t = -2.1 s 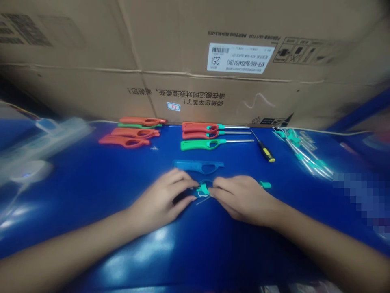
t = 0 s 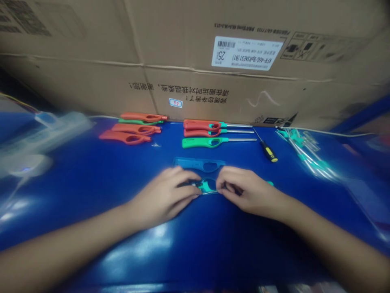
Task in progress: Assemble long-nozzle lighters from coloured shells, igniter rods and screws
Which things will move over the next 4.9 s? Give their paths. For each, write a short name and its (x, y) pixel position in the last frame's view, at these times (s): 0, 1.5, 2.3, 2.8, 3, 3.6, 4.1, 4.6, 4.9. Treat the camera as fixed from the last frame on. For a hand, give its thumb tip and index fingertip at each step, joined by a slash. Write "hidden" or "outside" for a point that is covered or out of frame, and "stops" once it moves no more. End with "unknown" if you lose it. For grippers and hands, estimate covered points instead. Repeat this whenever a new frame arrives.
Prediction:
small clear gas tank: hidden hidden hidden hidden hidden hidden hidden (229, 149) (204, 195)
left hand: (195, 196)/(202, 195) (190, 194)/(202, 188) (191, 192)/(195, 190) (192, 191)/(196, 190) (190, 192)/(196, 189) (189, 193)/(197, 190) (188, 193)/(203, 188) (194, 190)/(206, 179) (201, 200)/(211, 187)
right hand: (222, 189)/(221, 193) (220, 195)/(206, 184) (220, 198)/(202, 189) (229, 176)/(216, 163) (255, 146)/(248, 140) (305, 143)/(307, 140) (309, 140)/(312, 143) (237, 154)/(235, 162) (207, 203)/(206, 204)

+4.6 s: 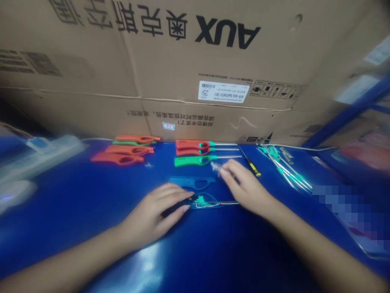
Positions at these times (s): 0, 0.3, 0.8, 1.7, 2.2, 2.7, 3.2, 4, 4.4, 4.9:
blue lighter body with metal nozzle: (203, 201) (197, 207) (199, 205) stops
small clear gas tank: (217, 168) (196, 213) (180, 197) (180, 201) (182, 203) (182, 206) (182, 207) (182, 209) stops
left hand: (186, 209)/(197, 197) (192, 219)/(202, 205) (183, 201)/(186, 197) (186, 205)/(191, 198) (187, 208)/(193, 199) (189, 209)/(194, 202) (188, 209)/(195, 201) (190, 213)/(198, 203) (190, 214)/(200, 205) (191, 215)/(201, 205)
right hand: (224, 171)/(223, 179) (198, 222)/(198, 222) (202, 211)/(198, 206) (205, 202)/(203, 206) (203, 204)/(199, 207) (203, 204)/(200, 208) (203, 205)/(200, 209) (202, 207)/(199, 212) (202, 208)/(200, 215) (201, 208)/(200, 215)

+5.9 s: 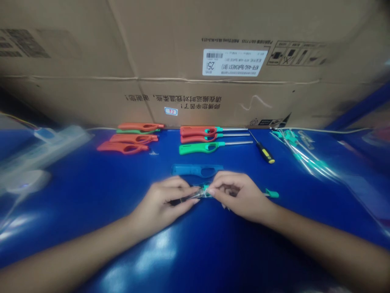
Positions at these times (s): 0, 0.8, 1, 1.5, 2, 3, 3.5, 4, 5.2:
green nozzle collar: (272, 194) (273, 192) (272, 192) (272, 192) (272, 192) (272, 190) (271, 184) (269, 180) (268, 179)
left hand: (196, 201)/(205, 190) (195, 199)/(202, 190) (195, 201)/(203, 190) (197, 202)/(203, 192) (196, 202)/(201, 194) (195, 198)/(202, 188) (189, 197)/(197, 189) stops
right hand: (209, 191)/(209, 196) (210, 190)/(210, 193) (209, 190)/(209, 195) (209, 194)/(209, 196) (207, 193)/(209, 198) (210, 191)/(206, 195) (218, 185)/(212, 185) (219, 191)/(213, 189) (215, 211)/(198, 189)

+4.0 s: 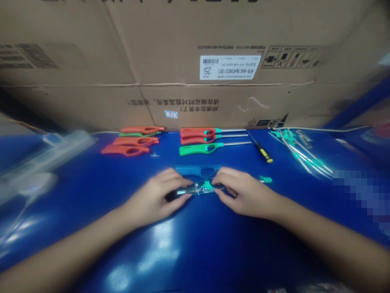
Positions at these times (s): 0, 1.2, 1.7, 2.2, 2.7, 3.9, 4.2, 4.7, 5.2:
blue lighter shell half: (198, 171) (198, 171) (198, 171) (198, 171) (198, 171) (204, 181) (202, 187) stops
green nozzle collar: (266, 179) (264, 178) (269, 182) hidden hidden hidden (275, 185) (273, 185) (271, 183)
left hand: (188, 196)/(197, 186) (188, 194)/(196, 189) (190, 195)/(198, 191) (190, 195)/(195, 190) (189, 196)/(193, 189) (187, 192)/(195, 176) (188, 195)/(194, 182) (185, 195)/(193, 184) (185, 196)/(192, 185)
right hand: (218, 190)/(212, 189) (214, 209)/(198, 189) (216, 206)/(199, 192) (229, 174)/(211, 170) (224, 189)/(210, 175) (218, 182)/(212, 173) (214, 195)/(210, 178) (212, 196)/(207, 180) (216, 194)/(208, 180)

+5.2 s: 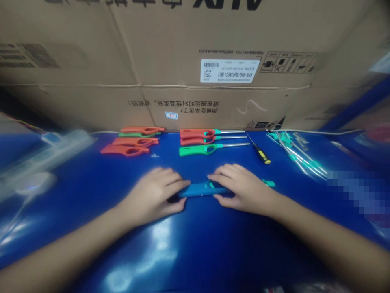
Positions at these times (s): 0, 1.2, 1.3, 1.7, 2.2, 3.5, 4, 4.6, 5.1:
blue lighter body with metal nozzle: (206, 192) (206, 183) (206, 184) (206, 189) (204, 194) (202, 185) (197, 174) stops
blue lighter shell half: (200, 189) (201, 181) (201, 181) (200, 188) (198, 194) (196, 185) (190, 175) (191, 178) (191, 178)
green nozzle collar: (269, 184) (272, 173) (273, 173) (271, 177) (268, 180) (269, 175) (251, 158) (256, 162) (247, 164)
left hand: (185, 196)/(191, 185) (185, 190)/(188, 184) (185, 190)/(189, 185) (191, 198)/(195, 182) (193, 204)/(194, 193) (188, 194)/(195, 184) (186, 184)/(188, 178) stops
right hand: (215, 195)/(207, 181) (220, 183)/(223, 180) (221, 183)/(224, 180) (220, 181)/(223, 188) (215, 198)/(208, 190) (216, 186)/(216, 179) (245, 159)/(240, 158) (249, 164)/(252, 163) (244, 166)/(241, 167)

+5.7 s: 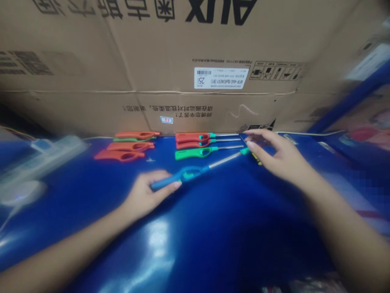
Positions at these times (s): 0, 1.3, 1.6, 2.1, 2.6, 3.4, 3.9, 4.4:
blue lighter body with metal nozzle: (186, 175) (192, 190) (192, 192) (192, 191) (203, 187) (202, 189) (191, 197) (197, 197)
blue lighter shell half: (180, 177) (185, 191) (185, 192) (185, 192) (197, 188) (196, 190) (188, 198) (192, 197)
green nozzle collar: (245, 151) (214, 186) (213, 189) (214, 187) (225, 179) (224, 182) hidden hidden
black and yellow screwdriver: (253, 153) (253, 153) (253, 153) (253, 153) (253, 153) (258, 141) (174, 170) (172, 156)
left hand: (181, 184)/(174, 191) (184, 199)/(185, 198) (183, 200)/(179, 204) (184, 199)/(186, 196) (185, 195)/(191, 183) (184, 198)/(191, 185) (184, 208)/(195, 193) (185, 210)/(193, 194)
right hand: (246, 147)/(242, 137) (215, 190)/(215, 186) (214, 193)/(215, 190) (214, 189)/(216, 187) (224, 183)/(225, 179) (255, 144)/(256, 141) (184, 174)/(175, 167) (182, 159)/(179, 152)

